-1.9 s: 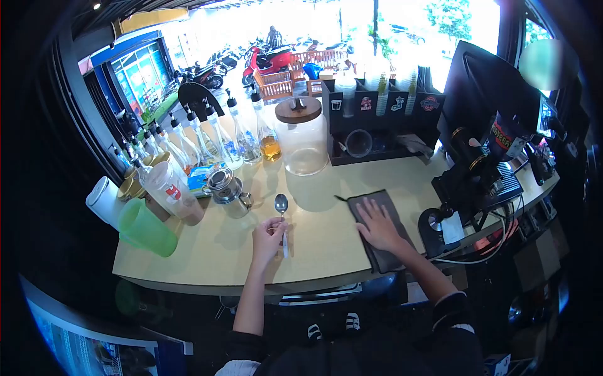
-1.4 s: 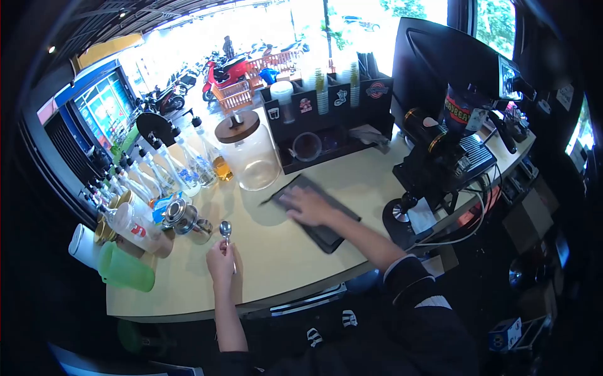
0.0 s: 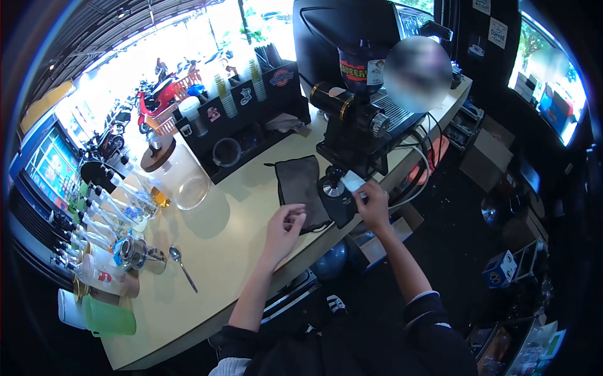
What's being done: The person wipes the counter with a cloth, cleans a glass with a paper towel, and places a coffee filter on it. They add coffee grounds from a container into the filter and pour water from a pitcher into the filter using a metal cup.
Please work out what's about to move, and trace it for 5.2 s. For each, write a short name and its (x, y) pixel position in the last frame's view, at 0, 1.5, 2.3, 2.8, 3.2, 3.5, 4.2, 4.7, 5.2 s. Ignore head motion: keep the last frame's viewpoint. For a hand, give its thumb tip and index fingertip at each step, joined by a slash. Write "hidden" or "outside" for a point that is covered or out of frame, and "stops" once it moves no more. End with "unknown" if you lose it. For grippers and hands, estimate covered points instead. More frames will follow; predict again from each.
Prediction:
dark grey cloth: (301, 191) (301, 191) (301, 191) (301, 191) (301, 191) (301, 191) (288, 198) (298, 151) (287, 207)
folded white paper towel: (354, 183) (215, 211) stops
coffee tamper with black knob: (334, 180) (350, 179) (374, 187) (352, 173) (308, 182) (283, 186) (208, 205) (192, 228) (197, 207)
black rubber tamping mat: (339, 200) (338, 199) (349, 202) (280, 177) (287, 205) (291, 215) (228, 217) (215, 229) (222, 217)
left hand: (302, 214)/(299, 203) (339, 210)/(316, 174) (339, 185)/(338, 174) (263, 160)/(256, 151) (263, 190)/(273, 188) (263, 192)/(276, 188) (201, 212)/(205, 207) (188, 229)/(192, 223) (194, 213)/(203, 207)
right hand: (355, 192)/(359, 190) (347, 175)/(355, 159) (373, 188)/(381, 169) (349, 175)/(361, 149) (301, 187)/(306, 162) (274, 193)/(277, 169) (265, 206)/(272, 182) (282, 144)/(294, 130) (274, 215)/(266, 198)

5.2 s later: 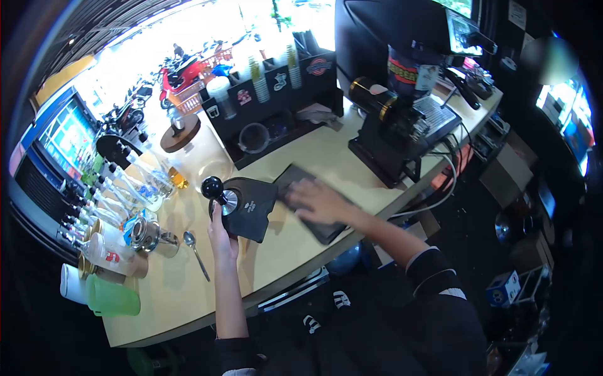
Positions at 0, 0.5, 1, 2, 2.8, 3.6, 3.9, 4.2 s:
dark grey cloth: (313, 203) (294, 243) (322, 206) (426, 188) (436, 207) (292, 219) (334, 184) (391, 198)
coffee tamper with black knob: (219, 194) (206, 215) (182, 256) (333, 208) (335, 196) (242, 240) (251, 237) (300, 215)
black rubber tamping mat: (246, 208) (234, 229) (209, 268) (359, 224) (358, 214) (275, 252) (282, 250) (329, 232)
left hand: (216, 202)/(226, 196) (202, 222)/(211, 215) (178, 265)/(185, 255) (332, 217)/(332, 209) (334, 203)/(334, 198) (240, 249)/(244, 240) (248, 247)/(252, 238) (299, 223)/(303, 215)
right hand: (300, 210)/(293, 191) (286, 264)/(276, 244) (303, 211)/(299, 193) (432, 181)/(428, 173) (445, 189)/(441, 193) (288, 238)/(278, 217) (338, 188)/(337, 172) (405, 210)/(400, 197)

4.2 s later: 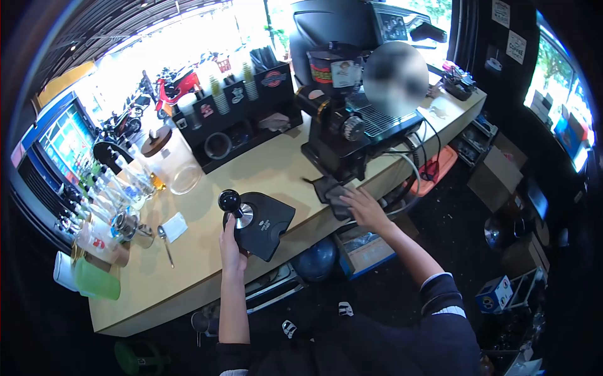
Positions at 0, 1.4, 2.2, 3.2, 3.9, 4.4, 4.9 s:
dark grey cloth: (337, 197) (331, 191) (218, 232) (210, 240) stops
coffee tamper with black knob: (235, 207) (216, 211) (163, 244) (297, 175) (322, 168) (321, 170) (305, 178)
black rubber tamping mat: (261, 224) (243, 226) (188, 253) (304, 206) (314, 198) stops
left hand: (232, 213)/(239, 208) (212, 217)/(219, 211) (160, 250)/(169, 242) (269, 187)/(285, 183) (288, 174)/(279, 173) (316, 223)/(286, 189) (313, 223)/(284, 197)
right hand: (351, 208)/(343, 195) (329, 193)/(334, 179) (203, 252)/(186, 239) (287, 174)/(294, 155) (313, 165)/(319, 151) (312, 168)/(318, 155) (296, 180)/(300, 166)

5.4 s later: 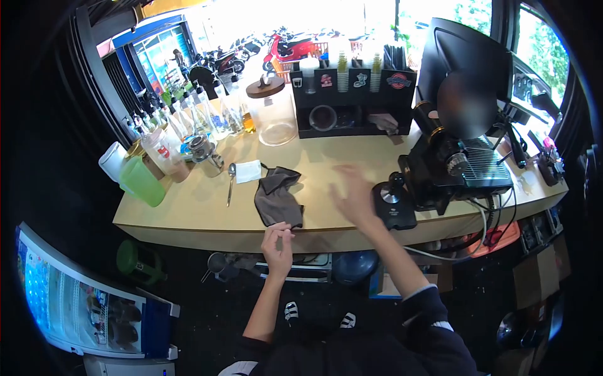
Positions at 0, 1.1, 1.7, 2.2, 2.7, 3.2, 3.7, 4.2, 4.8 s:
dark grey cloth: (278, 198) (259, 211) (353, 228) (380, 248) (367, 277) (315, 256) (260, 290) (248, 306) (244, 300)
left hand: (289, 230)/(287, 225) (238, 212)/(229, 200) (339, 239)/(344, 219) (380, 234)/(377, 233) (355, 260)/(348, 245) (262, 259)/(260, 250) (209, 307)/(211, 303) (236, 299)/(232, 286) (224, 287)/(211, 277)
right hand: (332, 185)/(336, 165) (265, 224)/(257, 206) (362, 234)/(359, 226) (405, 243)/(396, 236) (402, 226)/(397, 219) (378, 229)/(375, 223) (321, 261)/(312, 250) (237, 286)/(234, 276) (243, 299)/(247, 288)

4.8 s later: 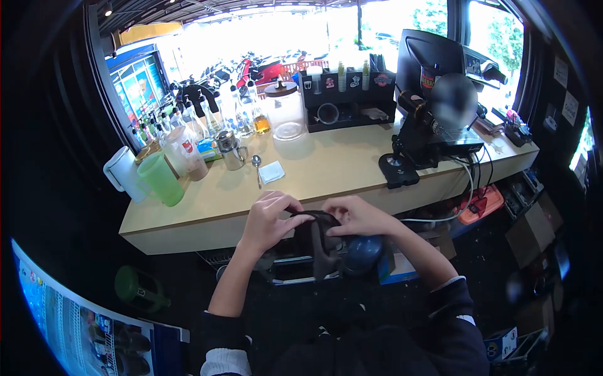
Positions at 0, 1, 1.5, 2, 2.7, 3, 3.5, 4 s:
dark grey cloth: (316, 240) (326, 175) (321, 172) (321, 173) (321, 173) (321, 173) hidden hidden
left hand: (308, 216)/(296, 207) (311, 183)/(310, 177) (324, 181)/(315, 167) (318, 202)/(313, 190) (278, 305)/(282, 293) (319, 265)/(321, 262) (343, 277)/(345, 278) (406, 323)/(407, 323)
right hand: (326, 224)/(325, 216) (349, 174)/(345, 171) (330, 178)/(327, 164) (356, 184)/(358, 179) (382, 295)/(384, 296) (373, 315)/(375, 318) (311, 370)/(313, 372) outside

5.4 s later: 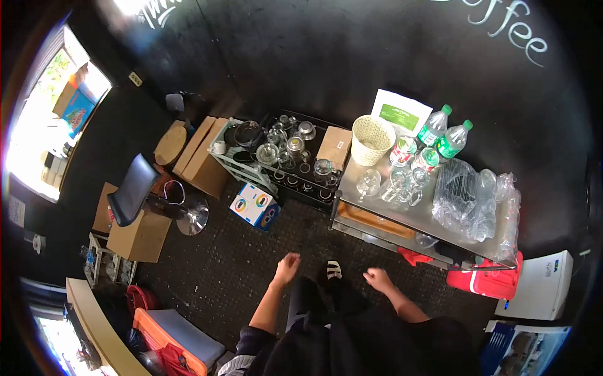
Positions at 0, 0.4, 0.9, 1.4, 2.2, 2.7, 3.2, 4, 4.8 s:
clear glass mug: (324, 170) (324, 170) (316, 169) (309, 164) (325, 192) outside outside hidden hidden
left hand: (297, 259)/(298, 254) (306, 196)/(305, 187) (283, 197)/(286, 188) (284, 180)/(283, 169) (308, 206)/(322, 168) outside outside unknown
right hand: (364, 273)/(372, 276) (318, 174)/(316, 157) (321, 174)/(316, 157) (317, 167)/(323, 166) (301, 215)/(325, 188) outside outside unknown

